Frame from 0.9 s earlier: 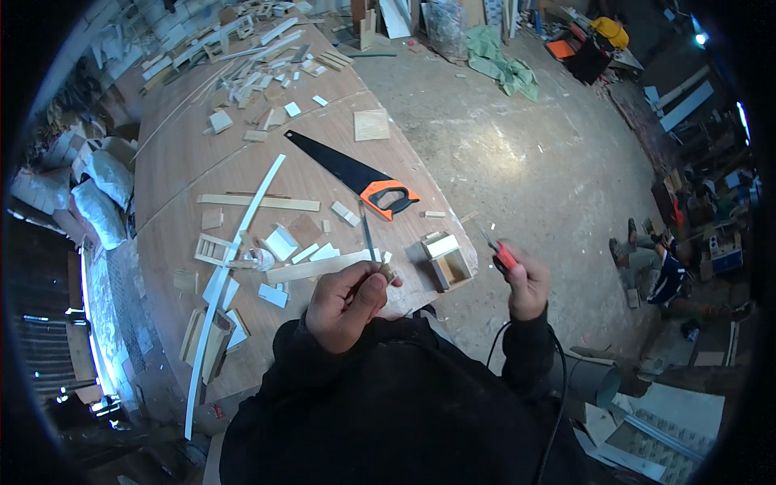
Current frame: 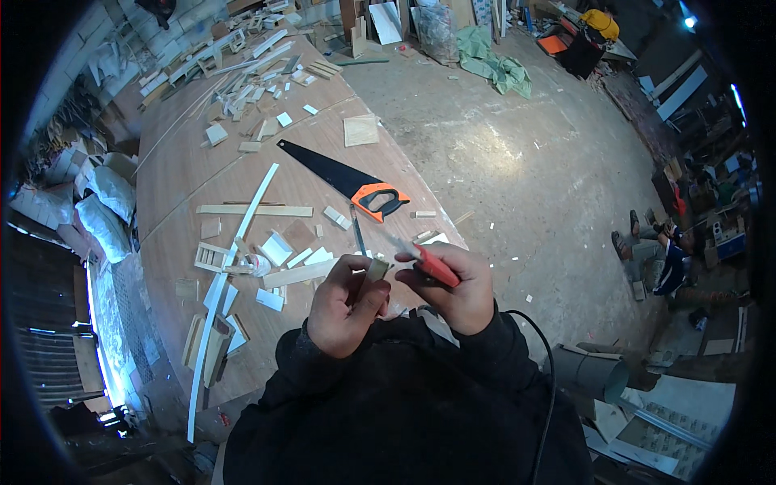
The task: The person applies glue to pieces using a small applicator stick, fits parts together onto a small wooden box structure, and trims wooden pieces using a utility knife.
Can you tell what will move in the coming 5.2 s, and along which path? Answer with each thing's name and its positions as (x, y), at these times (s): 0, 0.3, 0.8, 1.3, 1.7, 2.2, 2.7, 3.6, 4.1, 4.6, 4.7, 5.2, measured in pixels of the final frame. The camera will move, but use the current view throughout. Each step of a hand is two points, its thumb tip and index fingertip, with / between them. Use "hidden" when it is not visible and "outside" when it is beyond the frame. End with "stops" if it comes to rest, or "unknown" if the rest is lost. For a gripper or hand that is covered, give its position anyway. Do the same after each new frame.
red utility knife: (427, 262) (422, 271) (472, 272) (496, 360) (497, 414) outside outside outside outside outside outside (471, 354)
small wooden strip: (375, 274) (382, 281) (434, 296) (402, 356) (428, 440) outside outside outside outside outside outside (375, 470)
left hand: (383, 283)/(380, 273) (402, 295)/(400, 271) (448, 308)/(440, 298) (430, 378)/(426, 364) (450, 473)/(441, 450) outside outside outside outside outside outside outside
right hand: (412, 278)/(408, 255) (430, 287)/(426, 266) (466, 297)/(464, 290) (498, 383)/(486, 360) (507, 427)/(480, 410) outside outside outside outside outside outside (478, 369)/(460, 349)

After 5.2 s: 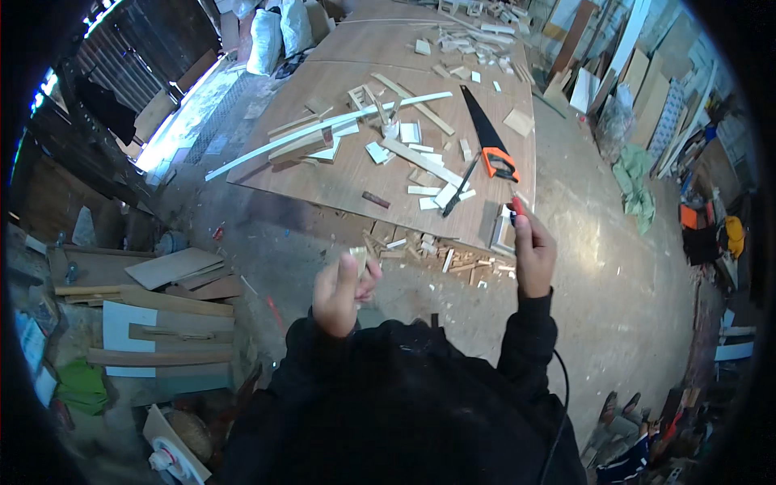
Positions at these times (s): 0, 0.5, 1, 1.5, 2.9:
red utility knife: (518, 210) (534, 271) (528, 229) (533, 202) (522, 190)
small wooden strip: (358, 261) (439, 275) (497, 248) (508, 212) (459, 189)
thin saw blade with black handle: (461, 188) (461, 188) (461, 188) (461, 188) (445, 196)
left hand: (340, 250)/(375, 275) (449, 238)/(464, 274) (510, 228)/(504, 248) (516, 203)/(508, 208) (427, 222)/(426, 223)
right hand: (517, 222)/(511, 207) (518, 281)/(519, 261) (520, 238)/(520, 230) (523, 207)/(519, 209) (520, 196)/(525, 194)

